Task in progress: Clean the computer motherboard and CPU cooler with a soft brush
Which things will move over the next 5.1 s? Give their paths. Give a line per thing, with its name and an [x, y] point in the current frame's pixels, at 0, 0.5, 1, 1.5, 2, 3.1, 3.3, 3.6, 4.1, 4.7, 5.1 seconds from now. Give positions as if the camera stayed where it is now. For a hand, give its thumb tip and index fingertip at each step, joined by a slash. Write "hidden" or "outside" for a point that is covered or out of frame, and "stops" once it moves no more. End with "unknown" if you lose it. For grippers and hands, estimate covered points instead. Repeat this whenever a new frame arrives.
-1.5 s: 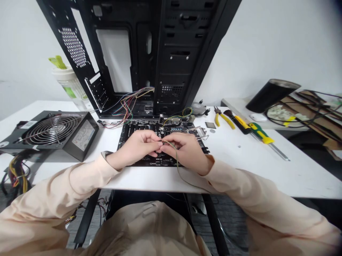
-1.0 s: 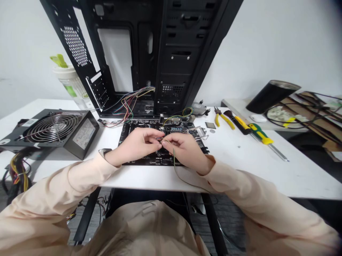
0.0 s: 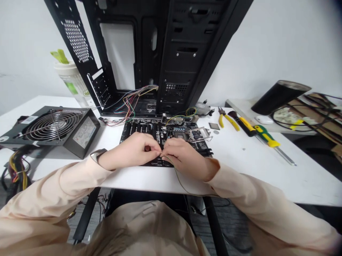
left hand: [157, 152]/[161, 157] [151, 156]/[156, 161] [152, 157]/[157, 160] [154, 156]/[156, 161] [154, 153]/[155, 158] [154, 157]/[155, 164] [156, 157]/[156, 164] [156, 157]/[154, 165] [154, 160]/[153, 166] [155, 160]/[155, 164] [155, 160]/[157, 162]
right hand: [160, 154]/[162, 161] [161, 155]/[162, 163] [160, 156]/[162, 163] [159, 157]/[161, 163] [159, 157]/[160, 162] [161, 157]/[161, 164] [161, 157]/[161, 163] [160, 157]/[160, 162] [162, 159]/[161, 164] [166, 157]/[162, 163] [169, 158]/[161, 162]

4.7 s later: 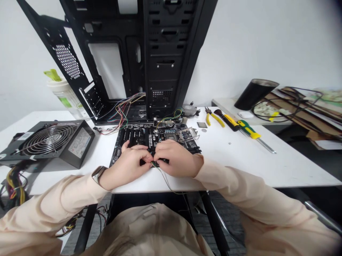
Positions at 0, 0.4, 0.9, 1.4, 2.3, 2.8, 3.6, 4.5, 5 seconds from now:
right hand: [158, 158]/[155, 164] [160, 159]/[154, 163] [160, 158]/[154, 163] [156, 160]/[153, 163] [154, 161]/[153, 167] [153, 161]/[156, 168] [185, 117]/[180, 122] [202, 127]/[196, 122] [201, 125]/[196, 120]

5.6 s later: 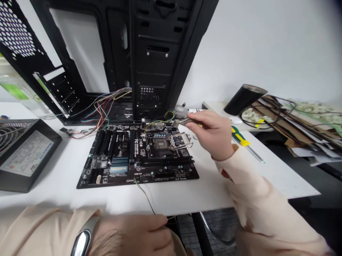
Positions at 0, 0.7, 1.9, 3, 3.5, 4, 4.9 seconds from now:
square silver CPU chip: [183, 121] [159, 142] stops
left hand: [158, 252]/[165, 246] [164, 223]/[171, 208] [160, 216]/[164, 203] [160, 212]/[163, 203] [160, 212]/[163, 202] [160, 212]/[163, 202] [158, 214]/[164, 202]
right hand: [186, 121]/[182, 118] [164, 141]/[156, 141] [163, 140]/[158, 141] [158, 144]/[155, 145] [159, 146]/[156, 147] [159, 146]/[157, 148] [177, 132]/[177, 132]

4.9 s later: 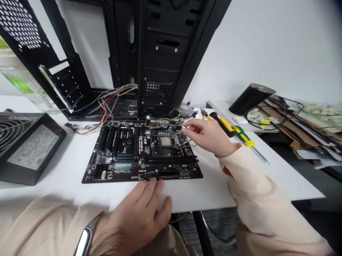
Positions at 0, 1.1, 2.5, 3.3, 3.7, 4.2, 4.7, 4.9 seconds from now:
metal CPU socket load plate: [181, 137] [166, 138] [165, 142] stops
soft brush with black handle: [221, 124] [221, 124] [221, 124] [218, 123] [218, 124] [219, 111] [203, 116] [200, 115]
left hand: [163, 210]/[168, 199] [163, 210]/[168, 199] [160, 211]/[168, 199] [160, 212]/[168, 199] [164, 210]/[168, 199] [161, 209]/[166, 199] [158, 209]/[166, 200] [156, 209]/[166, 200]
right hand: [182, 130]/[182, 130] [164, 144]/[164, 136] [214, 114]/[217, 121] [215, 121]/[215, 118] [216, 118]/[213, 114] [217, 115]/[218, 108] [185, 124]/[187, 125] [184, 123]/[185, 123]

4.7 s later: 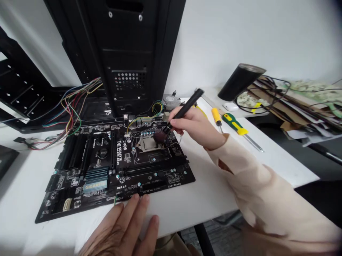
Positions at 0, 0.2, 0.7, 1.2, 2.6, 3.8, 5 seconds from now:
soft brush with black handle: [181, 114] [176, 113] [172, 117] [161, 139] [164, 128] [155, 122] [163, 119]
left hand: [143, 233]/[152, 219] [142, 233]/[153, 219] [145, 236]/[153, 220] [147, 237]/[154, 219] [149, 230]/[152, 219] [148, 234]/[153, 220] [148, 234]/[153, 219]
right hand: [167, 122]/[170, 123] [166, 120]/[167, 120] [163, 124]/[164, 124] [148, 139]/[147, 138] [155, 132]/[151, 132] [153, 124]/[149, 123] [158, 122]/[155, 123]

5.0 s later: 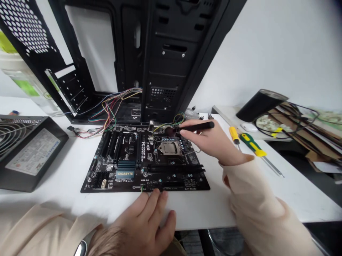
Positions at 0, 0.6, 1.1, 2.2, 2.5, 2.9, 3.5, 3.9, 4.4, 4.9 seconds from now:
thin metal CPU socket lever: [194, 151] [194, 151] [194, 151] [194, 151] [194, 151] [194, 151] [194, 151] [196, 149] [179, 152] [172, 160]
soft brush with black handle: [190, 128] [209, 121] [212, 121] [206, 134] [220, 129] [213, 127] [212, 137] stops
left hand: [167, 223]/[172, 213] [166, 225]/[171, 213] [164, 225]/[171, 212] [160, 225]/[170, 212] [161, 226]/[171, 212] [161, 224]/[171, 212] [164, 225]/[171, 212] [165, 226]/[171, 213] [167, 226]/[172, 214] [167, 224]/[171, 212]
right hand: [183, 130]/[179, 131] [201, 125]/[198, 128] [205, 124]/[202, 126] [199, 138]/[199, 140] [214, 129]/[217, 133] [216, 132]/[211, 130] [210, 135]/[205, 135] [197, 150]/[200, 153] [179, 151]/[178, 154] [172, 160]/[172, 163]

